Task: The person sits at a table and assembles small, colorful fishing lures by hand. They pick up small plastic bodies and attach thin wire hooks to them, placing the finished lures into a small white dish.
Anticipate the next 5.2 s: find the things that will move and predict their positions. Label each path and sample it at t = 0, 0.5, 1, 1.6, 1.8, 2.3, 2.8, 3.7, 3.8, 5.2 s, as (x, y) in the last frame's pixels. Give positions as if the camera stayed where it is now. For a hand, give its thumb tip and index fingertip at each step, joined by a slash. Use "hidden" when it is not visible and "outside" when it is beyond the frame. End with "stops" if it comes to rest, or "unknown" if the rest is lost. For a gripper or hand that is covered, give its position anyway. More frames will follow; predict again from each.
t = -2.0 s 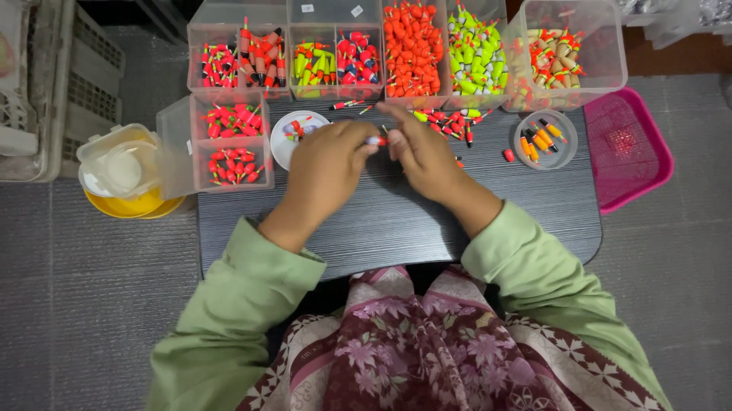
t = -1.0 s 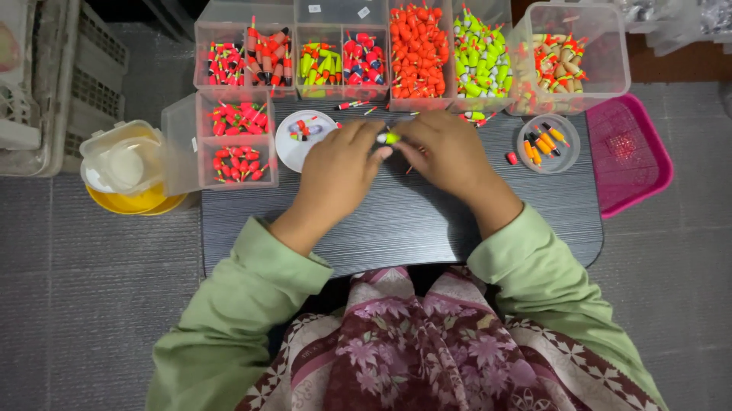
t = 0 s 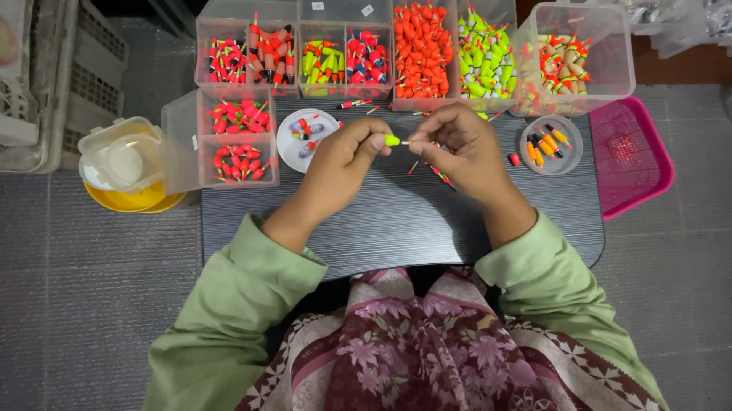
neon yellow fishing float: (390, 140) (394, 146) (395, 145) (368, 165) (370, 188) (395, 184) (401, 167) hidden hidden hidden
left hand: (381, 133)/(392, 138) (387, 136)/(392, 145) (392, 146)/(394, 151) (364, 172)/(372, 158) (365, 196)/(382, 180) (385, 178)/(401, 176) (396, 163)/(405, 165) (398, 156)/(396, 116) (397, 157)/(394, 118) (403, 171)/(399, 174)
right hand: (413, 149)/(422, 128) (404, 150)/(418, 150) (406, 139)/(405, 144) (384, 171)/(383, 171) (381, 197)/(382, 192) (404, 187)/(400, 185) (405, 172)/(407, 182) (471, 95)/(480, 87) (468, 95)/(482, 82) (408, 176)/(407, 170)

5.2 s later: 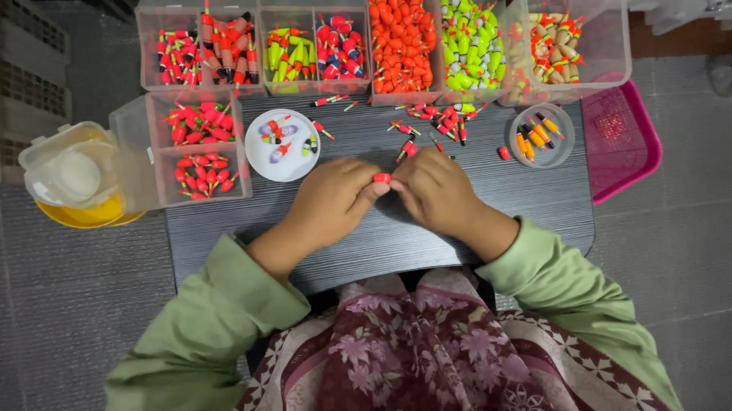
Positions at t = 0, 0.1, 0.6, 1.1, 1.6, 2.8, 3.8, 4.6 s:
plump red fishing float: (382, 178) (383, 187) (387, 221) (393, 228) (396, 200) hidden hidden hidden
small red and black fishing float: hidden hidden hidden hidden hidden (429, 172) (385, 186) (386, 195)
left hand: (387, 183)/(383, 183) (388, 189)/(385, 196) (388, 237)/(389, 210) (396, 236)/(390, 220) (390, 204)/(396, 192) (369, 187)/(360, 171) (376, 188)/(384, 183) (378, 192)/(382, 186)
right hand: (392, 187)/(392, 179) (394, 193)/(391, 184) (395, 229)/(396, 220) (399, 235)/(401, 227) (406, 207)/(400, 200) (428, 182)/(430, 164) (393, 189)/(389, 187) (393, 201)/(390, 196)

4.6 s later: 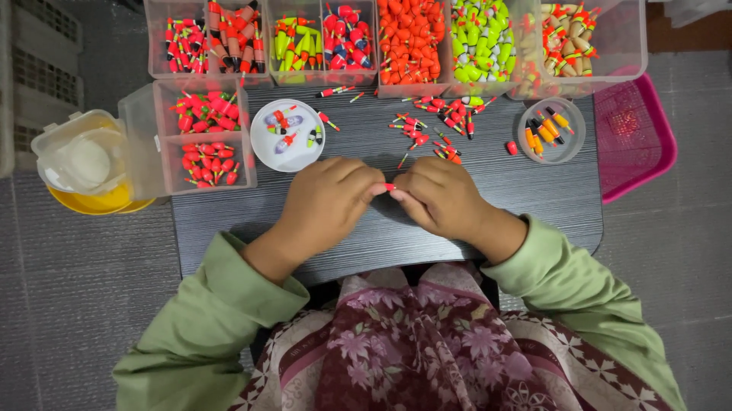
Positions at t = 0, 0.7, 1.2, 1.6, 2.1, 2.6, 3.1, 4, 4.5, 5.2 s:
small red and black fishing float: (389, 187) (387, 178) (386, 178) (164, 36) hidden hidden hidden hidden hidden hidden
small red and black fishing float: (325, 119) (325, 119) (325, 119) (325, 119) hidden hidden hidden (386, 175) stops
left hand: (380, 184)/(384, 178) (387, 187)/(389, 169) (373, 180)/(379, 171) (159, 49)/(156, 42) (345, 134)/(346, 135) (342, 124)/(343, 127) (345, 125)/(348, 121) (380, 171)/(384, 175) stops
right hand: (395, 193)/(392, 188) (398, 181)/(391, 180) (395, 181)/(392, 184) (418, 155)/(410, 154) (417, 153)/(409, 146) (414, 155)/(406, 149) (415, 154)/(410, 149) (395, 175)/(394, 169) stops

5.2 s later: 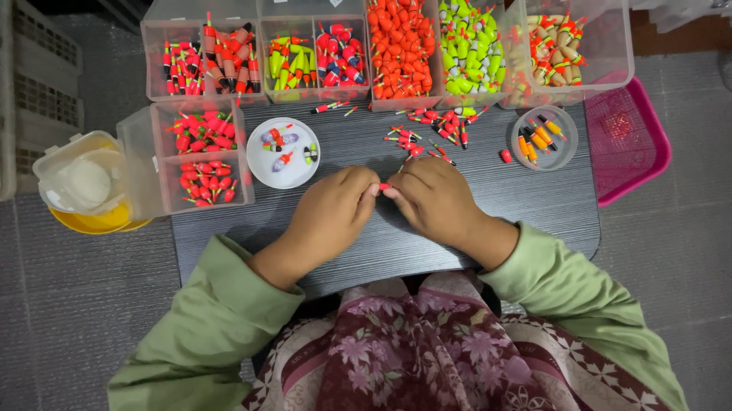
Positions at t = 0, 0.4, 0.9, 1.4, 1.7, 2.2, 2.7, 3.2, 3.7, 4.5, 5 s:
small red and black fishing float: (383, 187) (383, 187) (381, 184) (341, 151) hidden hidden hidden hidden hidden hidden hidden
small red and black fishing float: hidden hidden hidden hidden (420, 197) (408, 186) (397, 175) stops
left hand: (376, 188)/(376, 189) (376, 187)/(376, 189) (373, 185)/(374, 185) (325, 164)/(332, 150) (145, 66)/(139, 60) (342, 162)/(338, 164) (382, 186)/(385, 181) stops
right hand: (386, 191)/(388, 182) (387, 193)/(386, 183) (384, 190)/(386, 181) (407, 165)/(397, 150) (447, 134)/(443, 128) (413, 184)/(415, 177) (401, 181)/(400, 173) (395, 179)/(396, 176) (395, 175)/(394, 175) (388, 182)/(392, 170) (395, 178)/(396, 178)

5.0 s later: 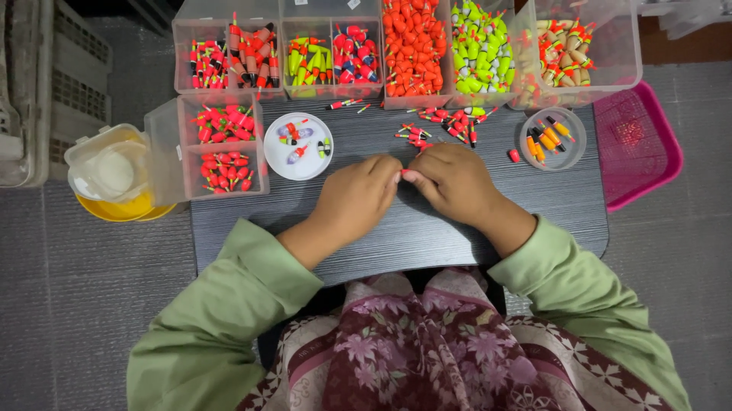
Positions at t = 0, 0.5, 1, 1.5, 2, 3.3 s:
small red and black fishing float: (341, 104) (341, 104) (368, 127) (395, 150) (394, 183) (395, 176)
left hand: (396, 177)/(396, 172) (189, 74)/(177, 73) (344, 129)/(338, 114) (392, 159)/(390, 151) (391, 176)/(391, 195) (399, 182)/(401, 168)
right hand: (407, 172)/(408, 173) (428, 152)/(424, 150) (427, 152)/(424, 147) (410, 167)/(411, 142) (400, 183)/(399, 175) (406, 178)/(400, 181)

